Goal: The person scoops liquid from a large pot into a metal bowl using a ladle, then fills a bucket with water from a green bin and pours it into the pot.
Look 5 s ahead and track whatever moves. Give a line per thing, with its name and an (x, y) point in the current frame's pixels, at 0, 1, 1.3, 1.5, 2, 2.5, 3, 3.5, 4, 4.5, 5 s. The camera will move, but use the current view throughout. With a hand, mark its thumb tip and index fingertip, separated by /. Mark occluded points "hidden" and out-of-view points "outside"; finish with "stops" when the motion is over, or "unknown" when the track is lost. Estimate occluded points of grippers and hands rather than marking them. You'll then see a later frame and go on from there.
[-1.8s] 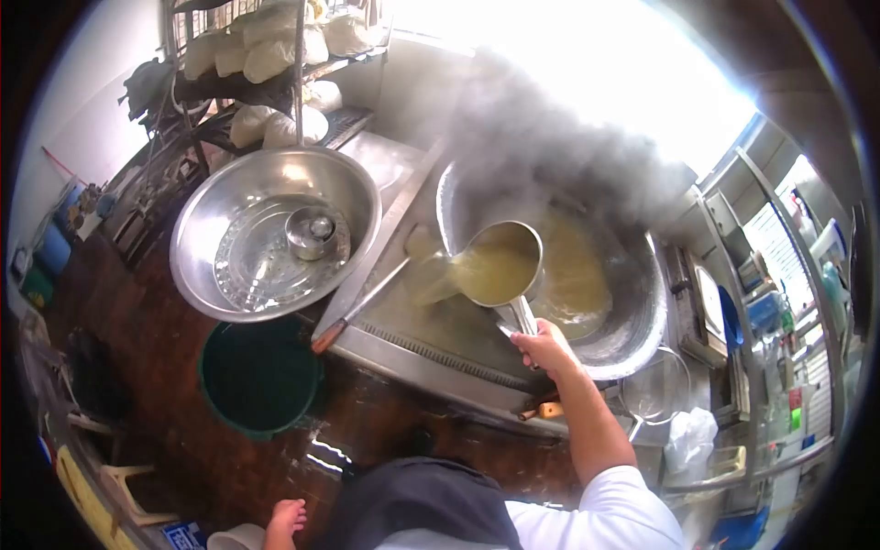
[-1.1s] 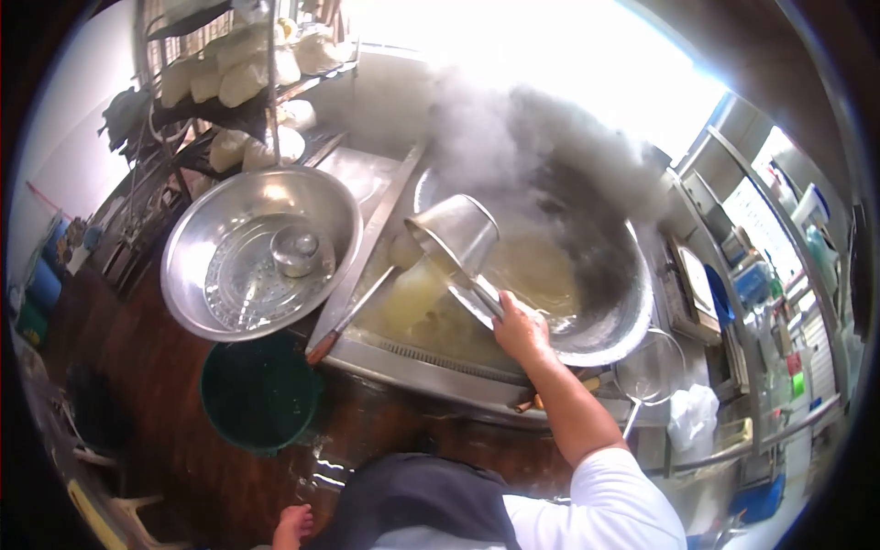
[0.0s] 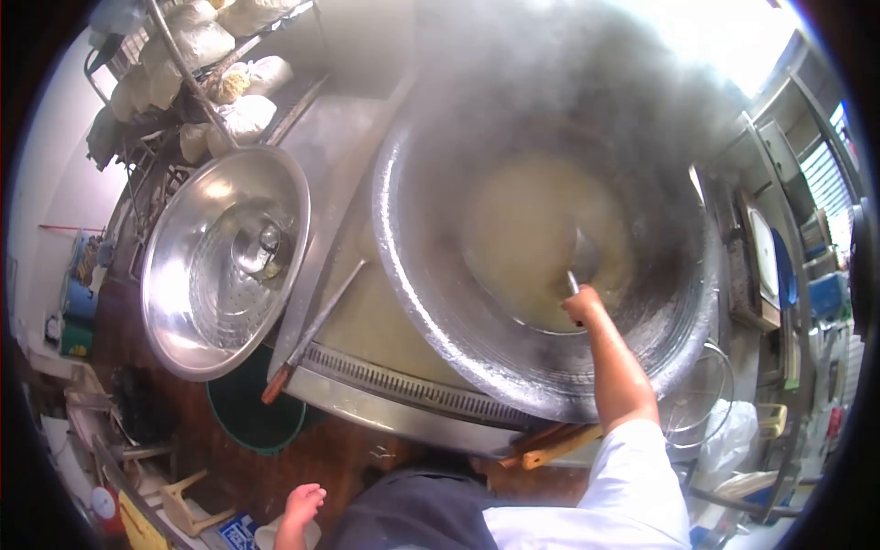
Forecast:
steel dipper with long handle: (582, 256) (427, 326) (418, 335) (415, 337) (375, 289) (632, 248) (567, 247) (471, 299) (424, 389) (422, 361) (340, 302)
left hand: (322, 490)/(318, 486) (299, 497)/(301, 497) (300, 510)/(303, 510) (300, 510)/(304, 510) (302, 502)/(304, 503) (298, 491)/(299, 490) (321, 496)/(317, 493) (316, 510)/(317, 510) (307, 546)/(310, 546) (314, 547)/(315, 546) outside
right hand: (567, 303)/(574, 297) (422, 429)/(441, 406) (410, 437)/(427, 415) (406, 439)/(426, 420) (433, 420)/(443, 386) (619, 311)/(627, 298) (555, 298)/(557, 290) (485, 397)/(495, 386) (415, 457)/(434, 442) (433, 459)/(454, 427) (411, 411)/(420, 373)

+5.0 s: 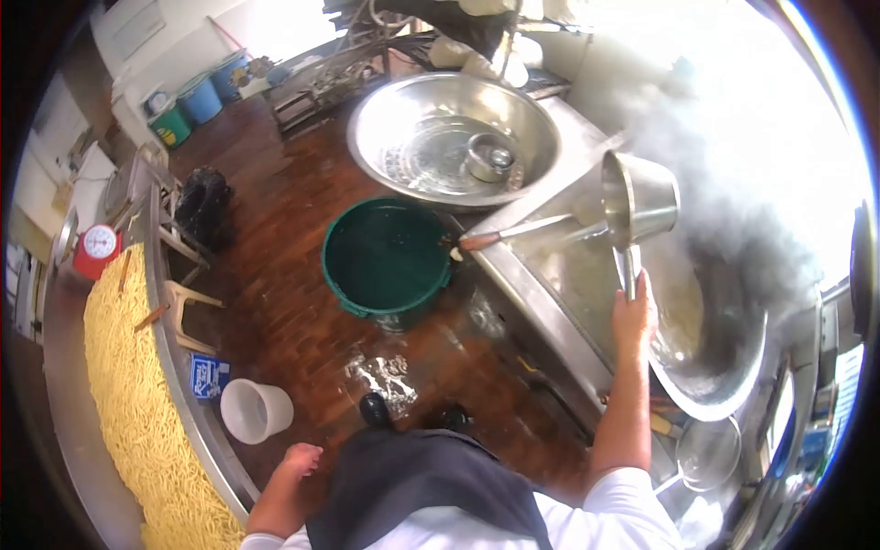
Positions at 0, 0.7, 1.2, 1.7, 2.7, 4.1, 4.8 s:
steel dipper with long handle: (638, 201) (279, 208) (381, 255) (370, 243) (351, 135) (379, 128) (365, 267)
left hand: (320, 447)/(319, 452) (263, 387)/(264, 383) (235, 322)/(238, 321) (261, 212)/(266, 211) (355, 158)/(366, 158) (356, 145)/(361, 142) (361, 124)/(368, 122)
right hand: (623, 290)/(646, 266) (299, 267)/(308, 265) (373, 298)/(382, 299) (348, 268)/(348, 273) (282, 157)/(299, 167) (308, 150)/(326, 157) (317, 267)/(324, 279)

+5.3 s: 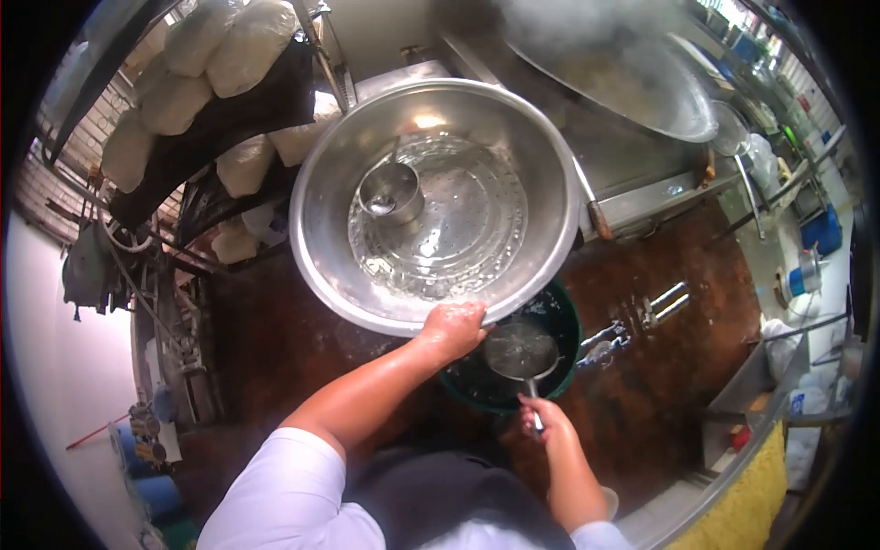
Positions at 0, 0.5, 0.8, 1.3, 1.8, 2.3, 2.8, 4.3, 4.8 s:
steel dipper with long handle: (521, 351) (569, 335) (516, 305) (483, 287) (466, 115) (598, 159) (633, 351) (688, 204) (711, 97)
left hand: (489, 324)/(477, 313) (512, 311)/(509, 295) (389, 337)/(391, 323) (364, 324)/(367, 307) (367, 321)/(373, 310) (357, 330)/(315, 303) (430, 370)/(430, 368) (475, 363)/(474, 371) (559, 389)/(549, 392)
right hand: (522, 397)/(522, 397) (543, 468)/(564, 444) (530, 446)/(536, 412) (514, 424)/(523, 390) (474, 181)/(485, 184) (609, 259)/(630, 228) (632, 410)/(629, 410) (726, 287)/(708, 274) (746, 178)/(728, 166)

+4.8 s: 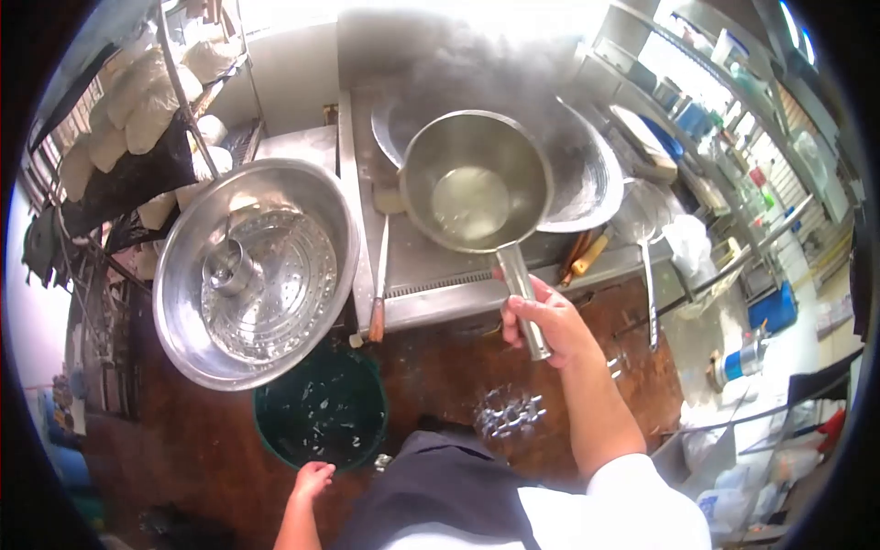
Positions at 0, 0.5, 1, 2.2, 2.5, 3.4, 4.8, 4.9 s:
steel dipper with long handle: (476, 181) (530, 143) (530, 159) (484, 167) (482, 169) (470, 156) (482, 169) (485, 165)
left hand: (332, 466)/(329, 465) (358, 490)/(360, 496) (428, 427)/(426, 431) (431, 486)/(431, 490) (420, 491)/(422, 495) (370, 358)/(356, 360) (465, 466)/(465, 468) (464, 462)/(464, 465)
right hand: (514, 299)/(502, 278) (548, 192)/(554, 195) (546, 191)/(547, 189) (527, 221)/(531, 218) (527, 227)/(528, 220) (536, 210)/(534, 189) (517, 199)/(517, 198) (525, 200)/(523, 199)

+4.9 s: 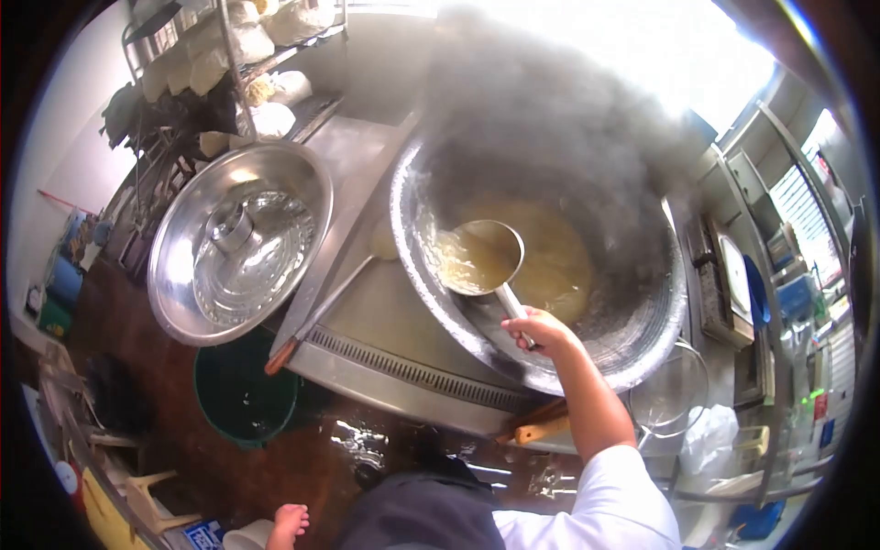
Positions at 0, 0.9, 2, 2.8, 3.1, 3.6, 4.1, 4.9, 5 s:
steel dipper with long handle: (483, 257) (444, 279) (584, 245) (492, 251) (474, 259) (442, 273) (433, 269) (550, 238) (581, 247)
left hand: (304, 506)/(305, 507) (297, 511)/(299, 512) (301, 494)/(303, 495) (318, 497)/(321, 497) (297, 494)/(299, 496) (286, 497)/(288, 500) (290, 502)/(292, 504) (287, 482)/(286, 484) (290, 484)/(290, 486)
right hand: (506, 325)/(508, 321) (470, 379)/(485, 364) (580, 303)/(585, 295) (519, 303)/(523, 299) (505, 336)/(507, 330) (475, 362)/(483, 355) (466, 367)/(482, 350) (559, 309)/(566, 294) (583, 305)/(589, 295)

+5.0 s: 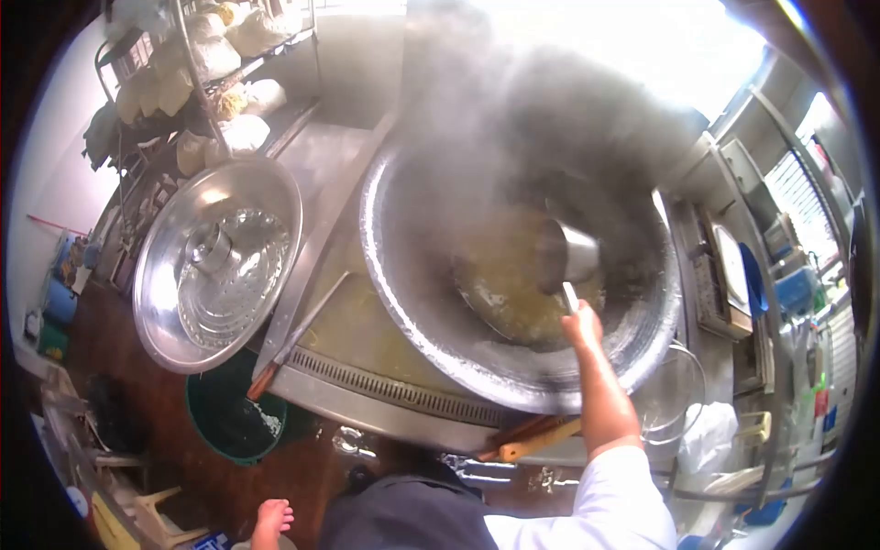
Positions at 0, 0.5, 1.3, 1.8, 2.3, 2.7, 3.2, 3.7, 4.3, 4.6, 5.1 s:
steel dipper with long handle: (565, 253) (583, 200) (530, 195) (603, 229) (507, 251) (430, 279) (391, 325) (376, 338) (381, 264) (542, 254) (611, 253)
left hand: (285, 501)/(285, 503) (304, 503)/(309, 500) (316, 488)/(319, 486) (312, 502)/(315, 500) (316, 495)/(319, 495) (301, 514)/(305, 519) (297, 533)/(304, 539) (294, 535)/(302, 542) (295, 535)/(297, 535) (287, 510)/(289, 511) (311, 507)/(314, 507)
right hand: (569, 315)/(575, 303) (591, 240)/(594, 229) (555, 234)/(552, 220) (607, 275)/(612, 257) (517, 305)/(520, 286) (465, 357)/(468, 351) (415, 394)/(415, 379) (392, 416)/(402, 401) (432, 384)/(448, 360) (543, 325)/(554, 314) (601, 293)/(607, 291)

